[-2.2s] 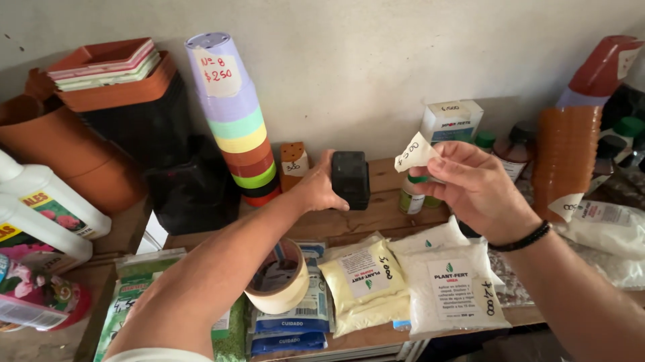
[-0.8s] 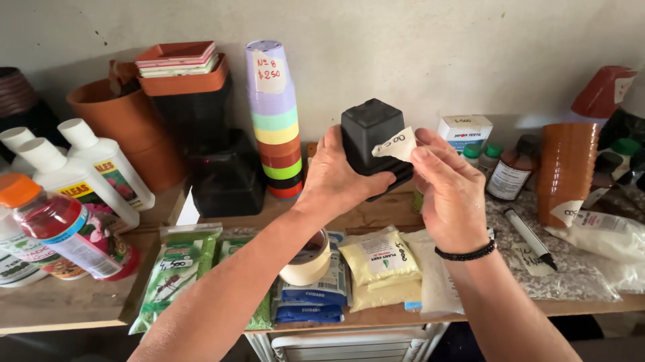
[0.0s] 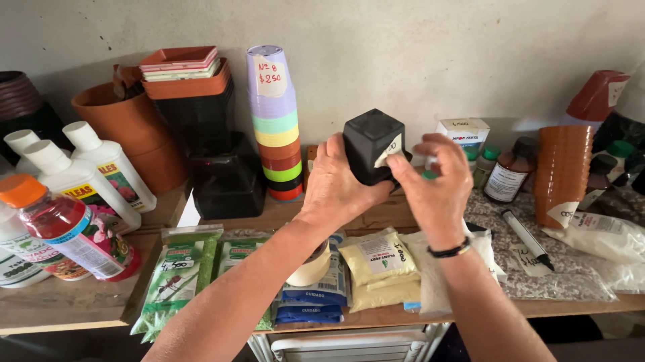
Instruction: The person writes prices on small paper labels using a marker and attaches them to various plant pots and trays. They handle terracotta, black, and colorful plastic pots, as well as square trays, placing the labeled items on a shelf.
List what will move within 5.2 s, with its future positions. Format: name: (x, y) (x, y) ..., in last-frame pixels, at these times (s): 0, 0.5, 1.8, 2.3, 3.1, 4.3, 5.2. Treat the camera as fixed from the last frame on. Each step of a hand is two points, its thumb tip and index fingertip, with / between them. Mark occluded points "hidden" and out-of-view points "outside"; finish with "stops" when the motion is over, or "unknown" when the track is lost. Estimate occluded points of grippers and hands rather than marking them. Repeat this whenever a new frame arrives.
stack of small black square pots: (375, 147) (394, 156) (361, 165) (353, 169) (346, 176) stops
$500 paper price label: (390, 151) (414, 160) (361, 166) (362, 169) hidden hidden (364, 167)
stack of small orange square pots: (310, 161) (310, 161) (310, 161) (310, 161) (310, 174) (314, 160) (371, 120)
$300 paper price label: (318, 165) (318, 165) (318, 165) (318, 165) (313, 175) (322, 158) (383, 115)
left hand: (391, 188)/(349, 146) (400, 203)/(360, 148) (317, 203)/(307, 161) (264, 301)/(261, 279) (233, 326)/(234, 318) (230, 347)/(252, 319) (256, 311)/(255, 296)
right hand: (387, 157)/(413, 151) (380, 157)/(414, 133) (368, 181)/(372, 148) (369, 168)/(373, 146) (308, 176)/(321, 160) (318, 180)/(319, 138) (378, 136)/(368, 101)

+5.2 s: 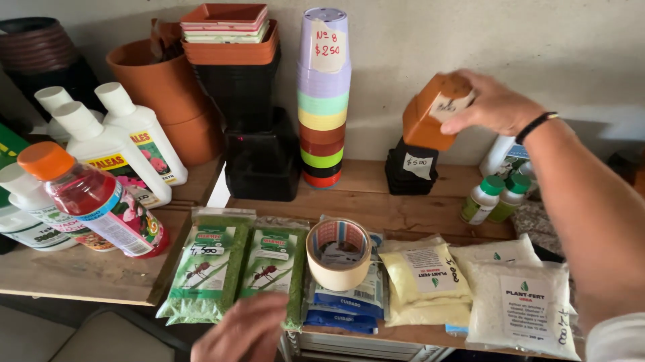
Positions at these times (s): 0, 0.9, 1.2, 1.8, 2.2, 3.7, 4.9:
stack of small black square pots: (411, 167) (417, 165) (417, 163) (408, 98) (421, 133) (380, 169) (363, 159)
$500 paper price label: (417, 165) (418, 167) (414, 166) (401, 98) (417, 132) (378, 169) (364, 161)
stack of small orange square pots: (436, 111) (482, 123) (496, 131) (475, 167) (412, 196) (432, 152) (409, 153)
$300 paper price label: (450, 106) (497, 121) (510, 133) (493, 169) (413, 186) (435, 152) (408, 154)
left hand: (288, 322)/(290, 307) (405, 189)/(391, 138) (412, 193)/(418, 148) (400, 137)/(383, 84) (411, 175)/(402, 114) (374, 203)/(365, 150) (348, 173)/(340, 168)
right hand: (443, 131)/(434, 87) (481, 145)/(490, 92) (492, 156)/(491, 111) (479, 194)/(469, 145) (416, 207)/(415, 183) (427, 174)/(437, 137) (399, 172)/(417, 142)

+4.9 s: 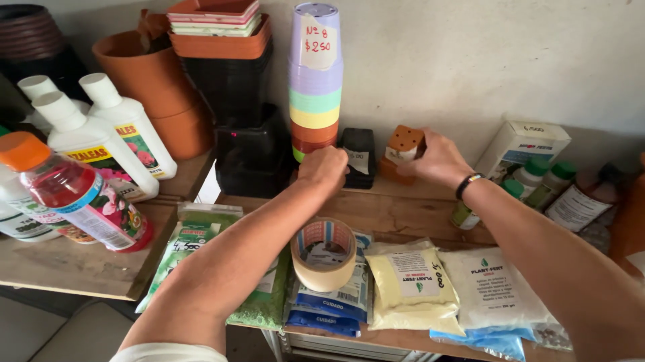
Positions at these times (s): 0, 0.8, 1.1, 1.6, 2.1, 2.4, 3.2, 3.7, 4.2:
stack of small black square pots: (357, 158) (352, 197) stops
stack of small orange square pots: (402, 154) (385, 113) (382, 116) (384, 114) (371, 106) (384, 95) (393, 94) (383, 153) (387, 164)
$300 paper price label: (400, 155) (406, 120) (401, 143) (380, 150) (382, 136) (394, 132) (388, 132) (438, 168) (425, 172)
left hand: (342, 171)/(334, 167) (376, 135)/(349, 88) (371, 138)/(349, 73) (370, 134)/(359, 89) (365, 118)/(352, 112) (379, 120)/(361, 109) (385, 109)/(373, 98) (383, 148)/(388, 119) (389, 160)/(409, 114)
right hand: (391, 172)/(411, 142) (402, 126)/(390, 110) (387, 158)/(398, 116) (368, 162)/(381, 127) (396, 144)/(404, 120) (411, 134)/(409, 132) (400, 150)/(404, 151) (446, 174)/(463, 169) (439, 179)/(425, 166)

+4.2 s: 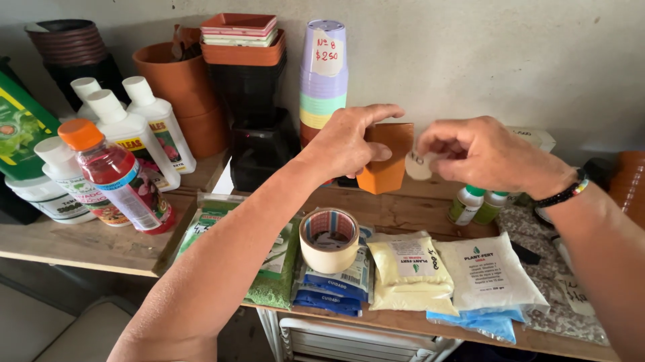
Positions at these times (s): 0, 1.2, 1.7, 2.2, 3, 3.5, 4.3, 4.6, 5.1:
stack of small orange square pots: (385, 157) (386, 167) (390, 165) (388, 168) (385, 166) (377, 152) (386, 133) (391, 128) (383, 105)
$300 paper price label: (418, 165) (407, 192) (406, 193) (399, 196) (389, 194) (380, 171) (393, 155) (392, 150) (375, 127)
left hand: (386, 153)/(404, 114) (394, 153)/(401, 124) (388, 155)/(392, 129) (392, 156)/(394, 131) (385, 151)/(389, 128) (371, 139)/(370, 115) (382, 153)/(379, 105) (381, 148)/(390, 101) (338, 115)/(348, 48)
right hand: (431, 171)/(419, 160) (403, 186)/(391, 146) (395, 183)/(410, 189) (383, 187)/(411, 194) (382, 186)/(395, 181) (402, 162)/(421, 160) (399, 169)/(415, 135) (395, 160)/(403, 119) (382, 134)/(386, 105)

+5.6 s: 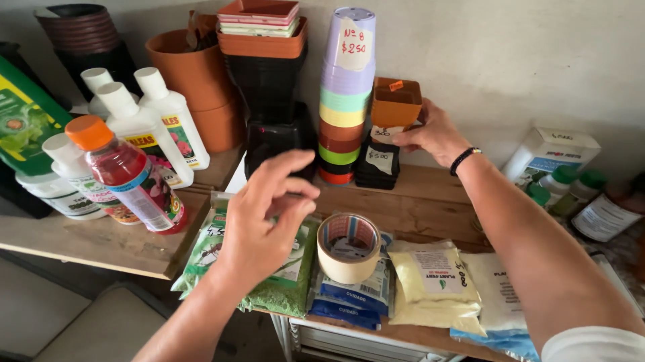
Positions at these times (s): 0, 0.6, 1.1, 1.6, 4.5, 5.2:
left hand: (307, 197)/(309, 159) (300, 228)/(303, 202) (340, 292)/(350, 266) outside (407, 349)/(423, 336) outside
right hand: (395, 140)/(401, 105) (433, 150)/(446, 115) (564, 250)/(575, 222) outside outside outside

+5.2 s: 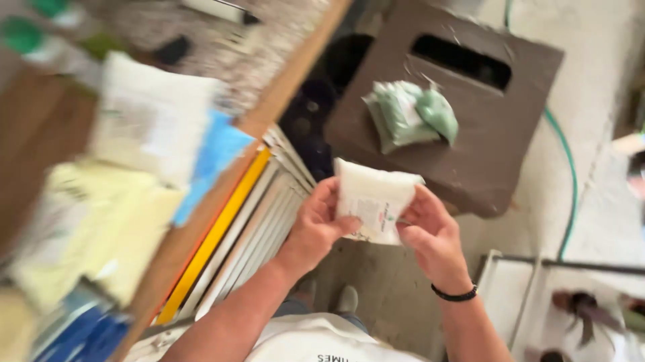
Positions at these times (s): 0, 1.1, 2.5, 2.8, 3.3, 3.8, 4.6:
white Plant-Fert fertilizer bag: (375, 203) (328, 108) (222, 87) stops
white marker with black tip: (217, 8) (217, 8) hidden hidden outside outside (8, 85)
black marker cap: (171, 50) (171, 50) hidden hidden hidden hidden outside
left hand: (362, 223)/(355, 183) (303, 246)/(306, 216) (229, 217)/(216, 211) (223, 231)/(215, 216) (195, 199)/(195, 181) (137, 131)/(62, 20) (53, 202)/outside
right hand: (403, 230)/(408, 187) (344, 121)/(308, 74) (274, 45)/(281, 42) (275, 16)/(276, 21) (290, 5)/(323, 6) (176, 120)/(166, 79) unknown

